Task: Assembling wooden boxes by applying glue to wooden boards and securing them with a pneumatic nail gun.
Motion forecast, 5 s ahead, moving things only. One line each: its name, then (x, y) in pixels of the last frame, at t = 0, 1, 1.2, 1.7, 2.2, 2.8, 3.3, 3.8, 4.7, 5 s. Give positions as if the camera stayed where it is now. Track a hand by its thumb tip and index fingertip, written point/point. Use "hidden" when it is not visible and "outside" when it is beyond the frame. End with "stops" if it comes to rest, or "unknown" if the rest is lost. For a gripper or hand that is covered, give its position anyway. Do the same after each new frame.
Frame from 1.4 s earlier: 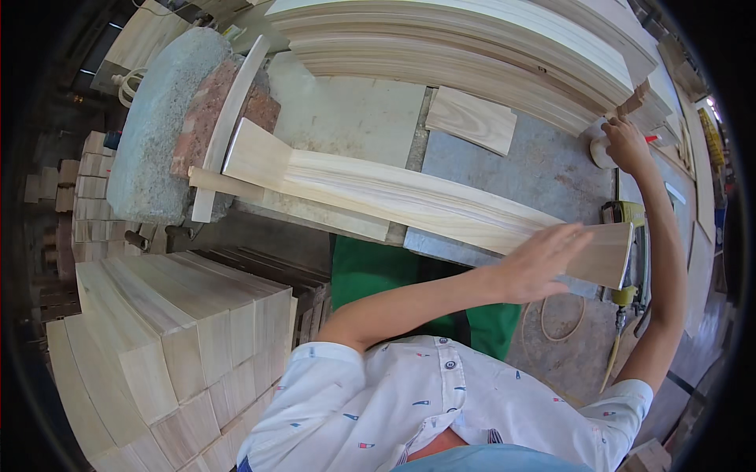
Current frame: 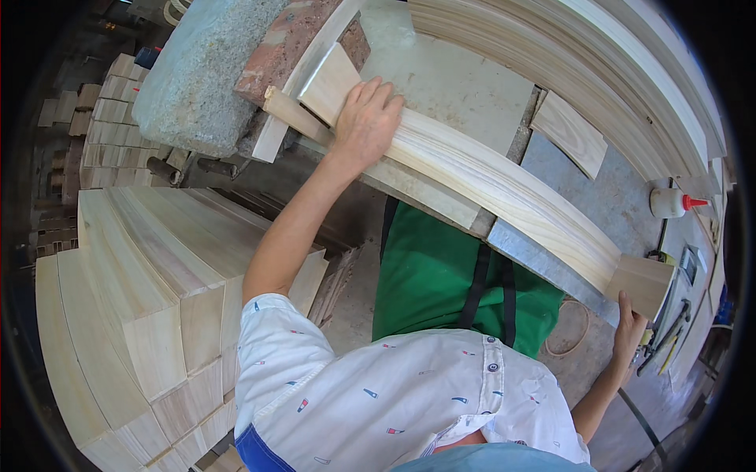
U-shaped wooden box frame: (496, 189) (512, 200) (488, 185) (487, 192) (480, 191) (494, 190) (477, 190) (474, 187) (515, 212) (515, 212)
long pale wooden board: (644, 53) (644, 53) (644, 53) (644, 53) (644, 53) (527, 15) (461, 102) (462, 110) (561, 168) (508, 127)
left hand: (396, 117)/(399, 98) (353, 102)/(364, 88) (359, 110)/(358, 101) (365, 109)/(369, 93) (368, 110)/(371, 95) (378, 111)/(380, 97) (374, 110)/(372, 99) (377, 116)/(376, 103) (441, 157)/(493, 78) (456, 166)/(503, 96)
right hand: (623, 295)/(630, 288) (615, 296)/(614, 294) (615, 296)/(614, 291) (670, 309)/(679, 291) (604, 55)/(608, 13) (636, 143)/(638, 72) (576, 218)/(565, 137) (565, 212)/(551, 135) (606, 213)/(634, 158) (674, 303)/(684, 292)

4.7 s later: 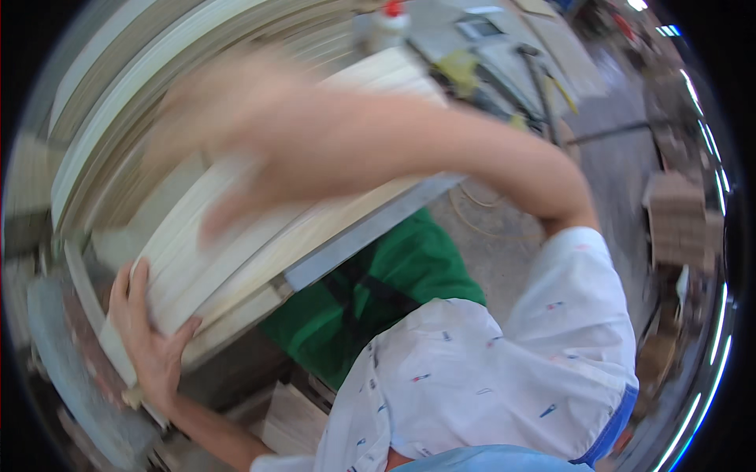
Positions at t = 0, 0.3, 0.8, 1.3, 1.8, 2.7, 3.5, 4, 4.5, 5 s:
olive-green pneumatic nail gun: (482, 90) hidden hidden hidden (90, 443) hidden (525, 97) (496, 95) (536, 117) (536, 117)
long pale wooden board: (242, 206) (183, 261) (165, 288) (159, 290) (156, 300) (181, 276) (271, 164) (277, 155) (314, 169) (339, 155)
left hand: (195, 322)/(141, 255) (209, 306)/(157, 252) (211, 308)/(159, 259) (203, 291)/(150, 253) (203, 293)/(149, 260) (202, 297)/(150, 252) (403, 157)/(384, 56) (394, 141)/(380, 62) (411, 171)/(426, 94) (405, 169)/(453, 108)
right hand: (265, 216)/(215, 151) (507, 67)/(503, 48) (505, 59)/(508, 48) unknown

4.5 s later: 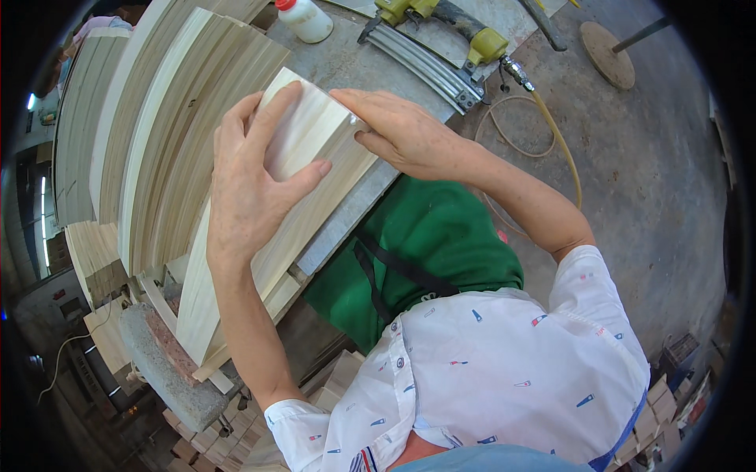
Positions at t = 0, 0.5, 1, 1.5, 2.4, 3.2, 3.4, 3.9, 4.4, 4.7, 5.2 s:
olive-green pneumatic nail gun: (435, 29) (435, 29) (435, 29) (435, 29) (435, 29) outside (434, 13) (267, 135) (386, 52) (482, 22) (484, 37)
U-shaped wooden box frame: (289, 236) (293, 236) (288, 235) (288, 240) (276, 252) (276, 252) (276, 252) (276, 252) (276, 252) (276, 252) (348, 133)
long pale wooden board: (230, 206) (240, 190) (241, 190) (240, 195) (232, 212) (217, 231) (218, 229) (220, 227) (220, 227) (230, 194) (269, 174)
left hand: (319, 167)/(294, 90) (312, 168)/(328, 86) (308, 166)/(325, 89) (306, 168)/(336, 94) (313, 160)/(338, 101) (309, 159)/(339, 99) (327, 155)/(344, 98) (323, 154)/(348, 92) (322, 154)/(345, 94) (328, 159)/(331, 86) (278, 98)/(272, 68)
right hand: (362, 135)/(333, 92) (363, 131)/(332, 96) (361, 129)/(331, 96) (360, 129)/(333, 100) (413, 71)/(396, 35) outside (479, 21)/(477, 5) (306, 205)/(217, 139) (431, 68)/(412, 28) (501, 51)/(475, 29) (494, 58)/(469, 27)

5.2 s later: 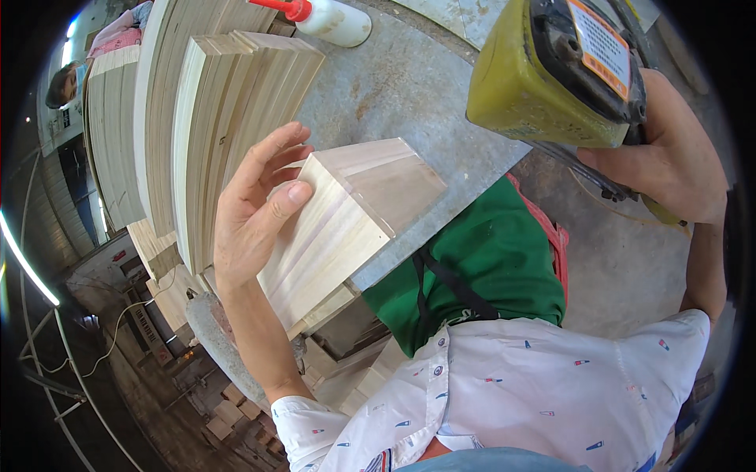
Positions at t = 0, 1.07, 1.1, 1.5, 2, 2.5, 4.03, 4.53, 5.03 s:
olive-green pneumatic nail gun: (573, 100) (531, 100) (526, 99) (380, 49) (293, 97) (254, 132) outside outside (479, 62)
U-shaped wooden box frame: (396, 189) (343, 280) (344, 281) hidden hidden hidden (284, 357) (284, 357) (306, 325)
long pale wooden board: (313, 242) (319, 238) (320, 239) (316, 250) (329, 247) (336, 241) (296, 257) (296, 257) (316, 240)
left hand: (306, 183)/(294, 127) (311, 163)/(317, 140) (311, 162)/(317, 140) (320, 149)/(327, 125) (326, 152)/(335, 119) (329, 151)/(330, 116) (379, 92)/(367, 70) (301, 334)/(282, 338) (356, 301)/(333, 295)
right hand: (579, 165)/(555, 100) (559, 182)/(530, 107) (556, 183)/(526, 106) (440, 111)/(421, 40) (316, 144)/(300, 67) (262, 184)/(264, 103) unknown

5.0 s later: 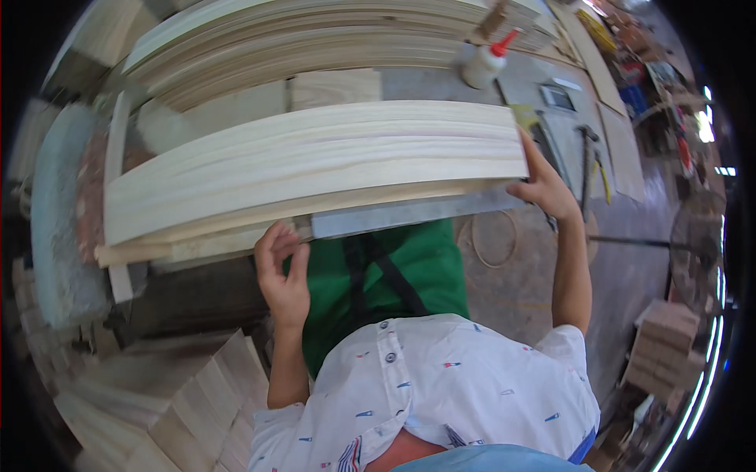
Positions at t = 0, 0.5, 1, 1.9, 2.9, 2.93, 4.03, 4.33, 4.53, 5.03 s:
olive-green pneumatic nail gun: (534, 136) (534, 136) (534, 136) (534, 136) (534, 136) (534, 136) (523, 135) (621, 186) (624, 197) (613, 194)
U-shaped wooden box frame: (343, 203) (319, 212) (221, 92) (326, 187) (400, 187) (400, 187) (431, 191) (443, 187) (446, 189) (455, 190)
long pale wooden board: (325, 153) (311, 139) (199, 70) (316, 127) (351, 116) (352, 117) (350, 121) (356, 128) (362, 125) (373, 126)
left hand: (303, 246)/(282, 223) (228, 193)/(218, 173) unknown
right hand: (514, 195)/(515, 128) (519, 205)/(515, 144) (446, 256)/(444, 198) (525, 187)/(522, 168) (491, 189)/(500, 168) (491, 189)/(500, 169) (524, 146)/(534, 136) (617, 190)/(617, 192) (631, 212)/(626, 198) (620, 207)/(611, 181)

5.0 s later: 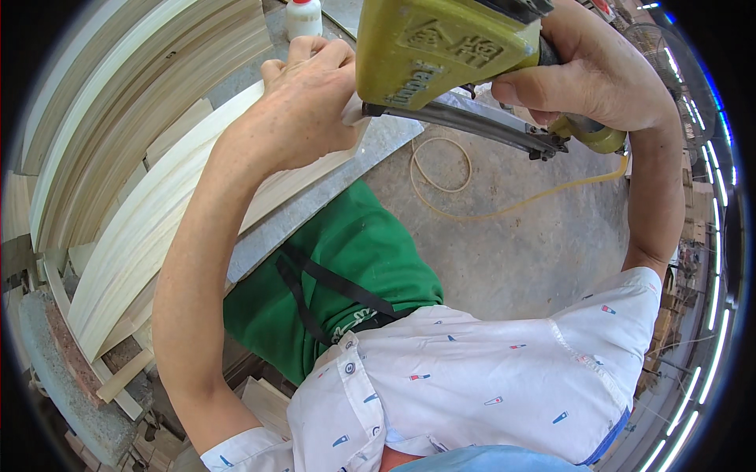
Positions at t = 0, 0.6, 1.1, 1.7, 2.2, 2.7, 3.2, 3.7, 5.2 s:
white glue bottle with red nozzle: (304, 19) (304, 19) (304, 19) (304, 19) (304, 19) (304, 19) (304, 19) (303, 20) (95, 351)
olive-green pneumatic nail gun: (478, 71) (464, 69) (493, 15) (455, 10) outside (398, 6) (385, 35) (380, 51) (380, 51)
U-shaped wooden box frame: (262, 203) (264, 202) (240, 215) (240, 215) (240, 215) (241, 276) (274, 235) (265, 223) (176, 352)
long pale wooden board: (187, 179) (192, 178) (179, 179) (179, 190) (173, 186) (174, 168) (203, 162) (198, 147) (122, 320)
left hand: (341, 124)/(366, 89) (338, 126)/(369, 92) (335, 148)/(333, 43) (316, 158)/(288, 52) (269, 186)/(251, 93) (120, 251)/(118, 212) (165, 205)/(168, 177) (174, 181)/(172, 155) (174, 343)/(154, 364)
right hand: (501, 83)/(476, 54) (495, 80)/(474, 51) (499, 37)/(511, 45) (455, 26)/(462, 28) (474, 10)/(476, 12) (424, 22)/(426, 12) (390, 58)/(397, 27) (309, 33)/(304, 8) (93, 328)/(83, 295)

